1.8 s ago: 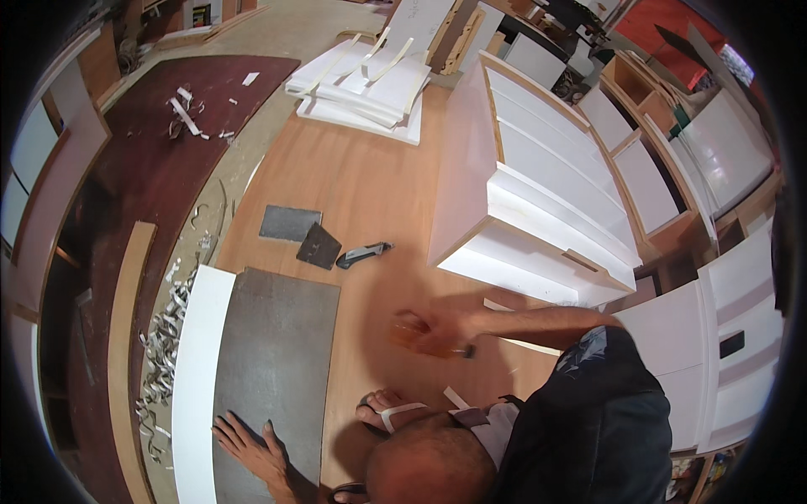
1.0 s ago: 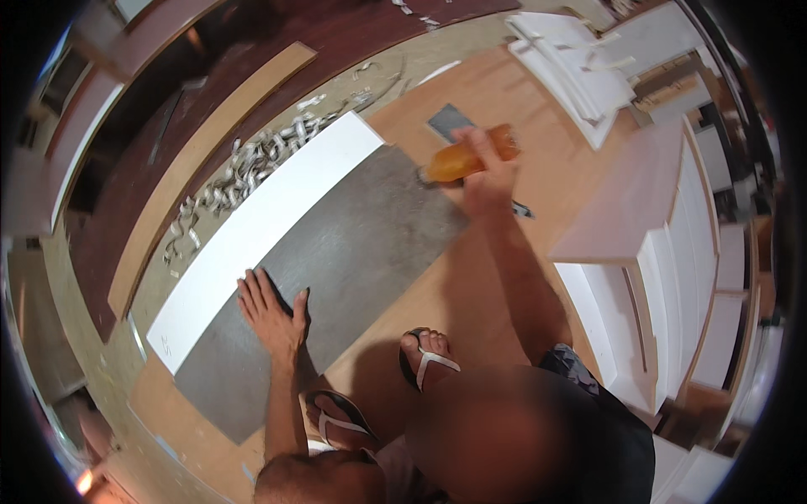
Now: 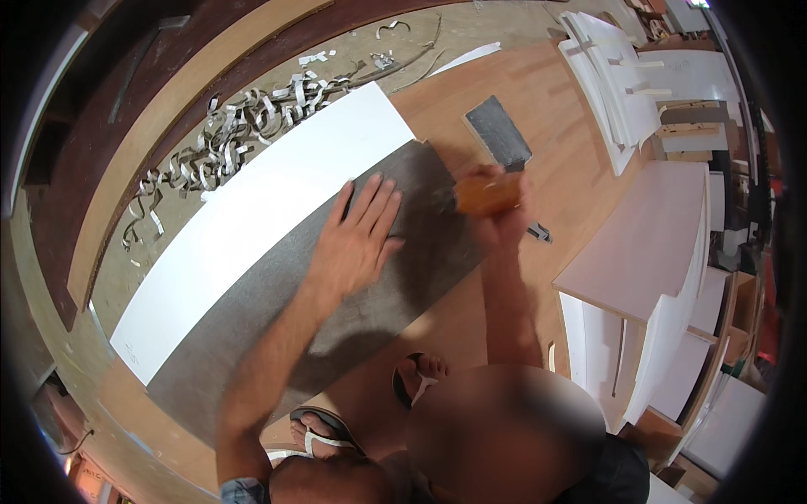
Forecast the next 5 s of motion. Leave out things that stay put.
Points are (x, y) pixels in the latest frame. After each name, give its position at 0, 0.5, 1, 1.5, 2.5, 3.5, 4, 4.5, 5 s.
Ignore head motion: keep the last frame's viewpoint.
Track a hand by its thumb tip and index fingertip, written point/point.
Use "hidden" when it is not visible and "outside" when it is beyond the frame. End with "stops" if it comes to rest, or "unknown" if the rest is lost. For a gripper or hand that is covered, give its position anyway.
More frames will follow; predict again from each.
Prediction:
plastic bottle of amber glue: (484, 195) (459, 215) (454, 218) (472, 168) (399, 174) (412, 178) (310, 240) (189, 345) (172, 367)
large grey laminate sheet: (320, 285) (320, 285) (328, 278) (322, 282) (306, 306) (297, 314) (285, 333) (273, 347) (258, 360)
left hand: (395, 247)/(388, 200) (377, 163)/(389, 134) (392, 142)/(382, 135) (200, 218)/(205, 224) (173, 408)/(176, 410) (172, 402)/(171, 404) (187, 397)/(178, 391) (200, 396)/(183, 388) (206, 397)/(188, 395)
right hand: (523, 172)/(501, 170) (500, 195)/(481, 192) (499, 198)/(478, 192) (468, 152)/(484, 142) (382, 160)/(398, 144) (394, 159)/(414, 152) (277, 229)/(301, 205) (176, 346)/(174, 326) (165, 376)/(160, 362)

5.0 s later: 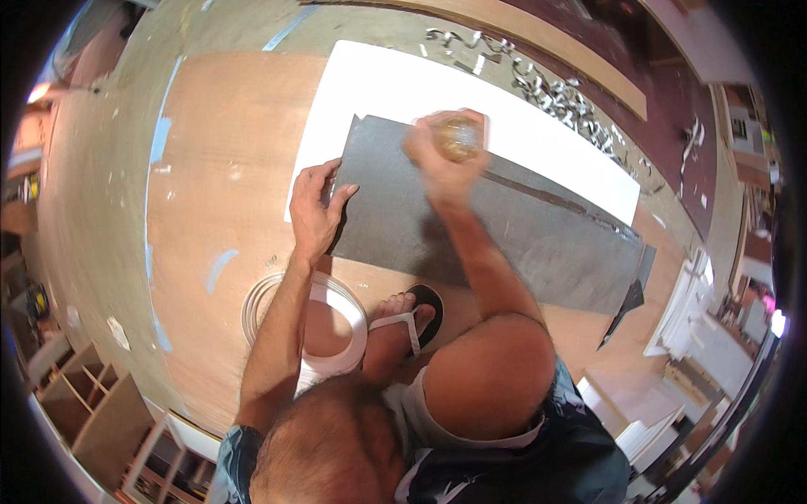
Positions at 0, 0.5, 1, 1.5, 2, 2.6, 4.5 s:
plastic bottle of amber glue: (449, 140) (584, 207) (603, 218) (613, 289) (542, 232) (542, 266) (626, 259)
large grey laminate sheet: (494, 224) (491, 228) (482, 229) (487, 213) (457, 206) stops
left hand: (351, 188)/(337, 164) (345, 186)/(336, 166) (332, 183)/(321, 162) (384, 164)/(366, 142) (431, 216)/(429, 194) (561, 306)/(564, 248) (496, 284)/(509, 239)
right hand: (417, 131)/(443, 122) (593, 185)/(604, 190) (618, 205)/(623, 211) (640, 298)/(638, 295) (586, 242)/(578, 219) (592, 287)/(574, 266) (632, 279)/(644, 264)

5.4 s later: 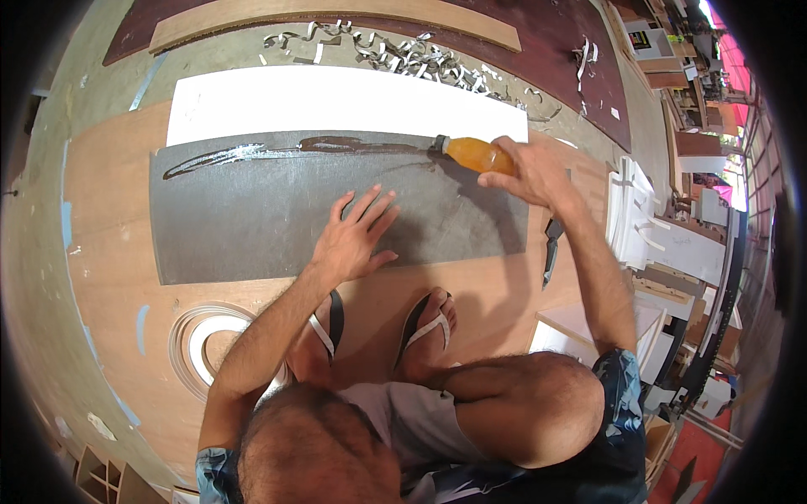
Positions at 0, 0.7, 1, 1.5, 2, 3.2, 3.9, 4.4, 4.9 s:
plastic bottle of amber glue: (480, 156) (541, 198) (551, 292) (541, 288) stops
large grey laminate sheet: (340, 204) (340, 204) (340, 204) (340, 204) (340, 204) (340, 204) (349, 208) (352, 179) (355, 159)
black glue scraper: (555, 228) (555, 228) (555, 228) (555, 228) (549, 220) (479, 176) (526, 164) (546, 145) (538, 125)
left hand: (393, 255)/(394, 209) (389, 256)/(387, 207) (382, 255)/(383, 207) (377, 254)/(379, 206) (382, 257)/(380, 210) (389, 262)/(388, 210) (370, 278)/(391, 213) (382, 242)/(396, 187) (382, 190)/(387, 140)
right hand: (487, 181)/(497, 146) (531, 210)/(538, 202) (524, 284)/(536, 278) (536, 285)/(541, 279) (542, 224)/(545, 225) (491, 178)/(485, 166) (532, 167)/(530, 159) (545, 148)/(546, 142) (539, 125)/(542, 120)

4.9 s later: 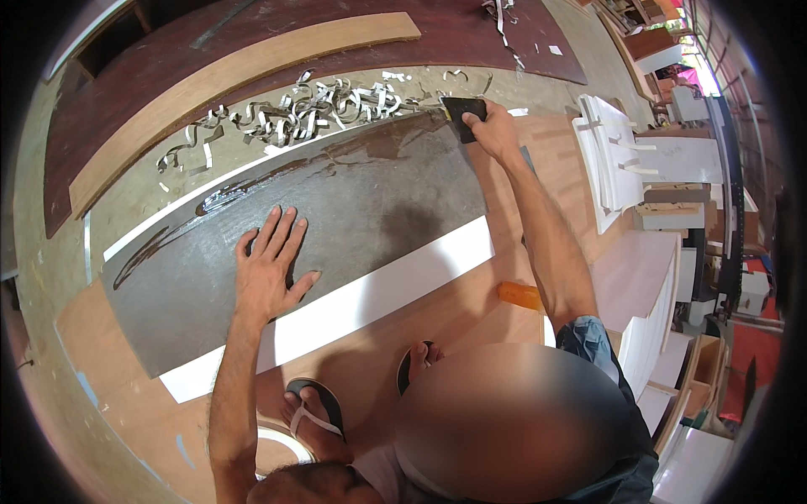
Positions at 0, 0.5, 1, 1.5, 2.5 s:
black glue scraper: (464, 117) (455, 115) (425, 119) (373, 126) (435, 133)
right hand: (465, 116)/(468, 107) (457, 112)/(463, 108) (424, 115)/(429, 112) (369, 120)/(378, 116) (429, 124)/(432, 125)

